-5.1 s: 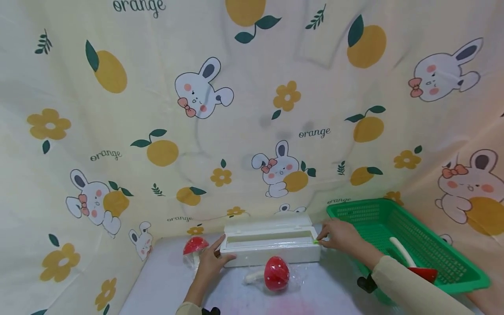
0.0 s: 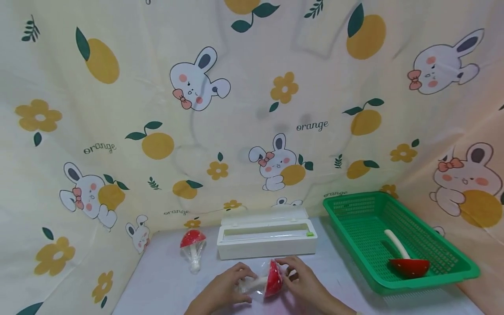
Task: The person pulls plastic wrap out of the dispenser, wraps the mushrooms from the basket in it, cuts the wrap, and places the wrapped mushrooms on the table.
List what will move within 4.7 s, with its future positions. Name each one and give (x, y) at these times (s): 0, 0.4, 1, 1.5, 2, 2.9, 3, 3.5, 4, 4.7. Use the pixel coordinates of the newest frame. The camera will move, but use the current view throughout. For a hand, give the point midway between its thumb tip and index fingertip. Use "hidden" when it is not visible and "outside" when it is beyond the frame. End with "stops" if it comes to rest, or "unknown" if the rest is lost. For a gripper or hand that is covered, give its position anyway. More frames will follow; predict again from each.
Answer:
red and white toy mushroom: (270, 280) (272, 274) (272, 274) (273, 272) (269, 269) (270, 268) (272, 267) (274, 266) (275, 268) (270, 271)
sheet of clear plastic wrap: (261, 280) (263, 277) (264, 276) (264, 274) (262, 269) (262, 268) (263, 268) (266, 269) (267, 273) (264, 275)
left hand: (260, 289) (260, 278) (263, 274) (265, 274) (260, 266) (259, 263) (260, 263) (262, 270) (264, 279) (258, 282)
right hand: (281, 268) (277, 272) (278, 269) (280, 262) (280, 265) (288, 263) (288, 261) (286, 266) stops

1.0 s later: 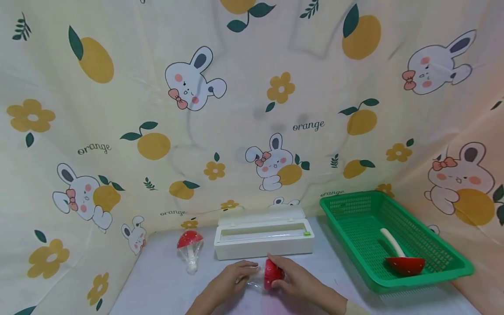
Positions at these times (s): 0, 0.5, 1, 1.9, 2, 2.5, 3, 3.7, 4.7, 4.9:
red and white toy mushroom: (269, 274) (270, 272) (267, 269) (268, 268) (269, 267) (271, 266) (273, 268) (268, 271) (201, 233) (194, 234)
sheet of clear plastic wrap: (261, 277) (261, 274) (259, 269) (259, 268) (260, 267) (264, 269) (265, 273) (262, 275) (199, 242) (194, 242)
left hand: (260, 274) (262, 274) (257, 266) (256, 263) (257, 263) (260, 270) (261, 279) (255, 282) (200, 253) (192, 253)
right hand: (275, 269) (277, 261) (277, 265) (285, 263) (285, 261) (283, 266) (283, 268) (283, 269) (306, 230) (305, 229)

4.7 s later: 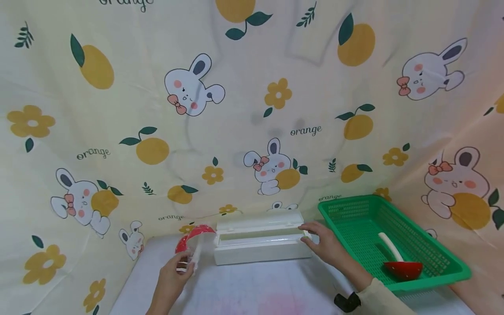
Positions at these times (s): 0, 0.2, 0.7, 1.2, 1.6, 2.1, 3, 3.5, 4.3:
red and white toy mushroom: (199, 237) (192, 238) (168, 238) (159, 247) (163, 254) (158, 256) (148, 261) stops
sheet of clear plastic wrap: (197, 247) (192, 247) (167, 246) (159, 253) (163, 259) (158, 260) (152, 263) stops
left hand: (198, 258) (190, 257) (168, 260) (161, 266) (164, 272) (158, 271) (191, 248) (225, 240) (236, 241)

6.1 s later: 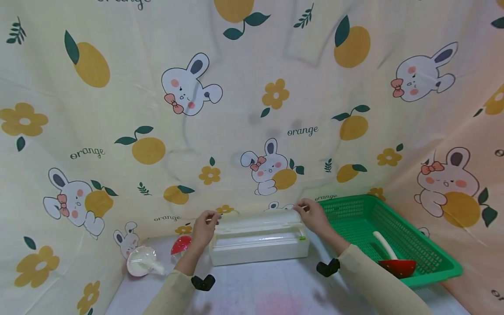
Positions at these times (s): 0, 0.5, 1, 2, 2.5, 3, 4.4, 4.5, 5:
sheet of clear plastic wrap: (258, 224) (258, 221) (258, 217) (258, 211) (257, 207) (257, 209) (256, 242) (256, 246) (261, 263)
left hand: (223, 214) (222, 207) (221, 202) (219, 190) (218, 185) (216, 187) (209, 228) (210, 233) (220, 265)
right hand: (299, 207) (299, 200) (300, 195) (301, 182) (302, 176) (303, 178) (305, 238) (306, 244) (315, 269)

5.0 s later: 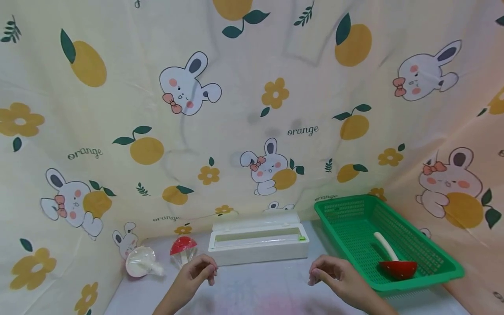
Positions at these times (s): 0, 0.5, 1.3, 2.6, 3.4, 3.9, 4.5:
sheet of clear plastic wrap: (261, 264) (267, 279) (266, 286) stops
left hand: (220, 266) (230, 297) outside (236, 310) stops
right hand: (315, 271) (318, 292) (317, 312) (349, 265) (392, 245) (402, 256) (400, 251)

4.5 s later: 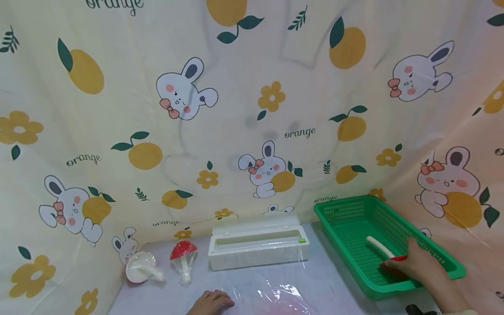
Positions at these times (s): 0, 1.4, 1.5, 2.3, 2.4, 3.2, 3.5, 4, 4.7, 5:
red and white toy mushroom: (395, 258) (359, 231) (355, 231) (301, 253) (291, 260) (266, 280) (264, 279) (265, 282) stops
sheet of clear plastic wrap: (268, 290) (268, 290) (268, 290) (264, 291) (263, 291) (254, 295) (254, 295) stops
left hand: (238, 314) (239, 314) (239, 314) outside outside outside outside (235, 296) (243, 279) (245, 283)
right hand: (401, 251) (369, 226) (364, 226) (309, 248) (299, 255) (272, 275) (270, 275) (270, 277) (271, 276) (278, 275)

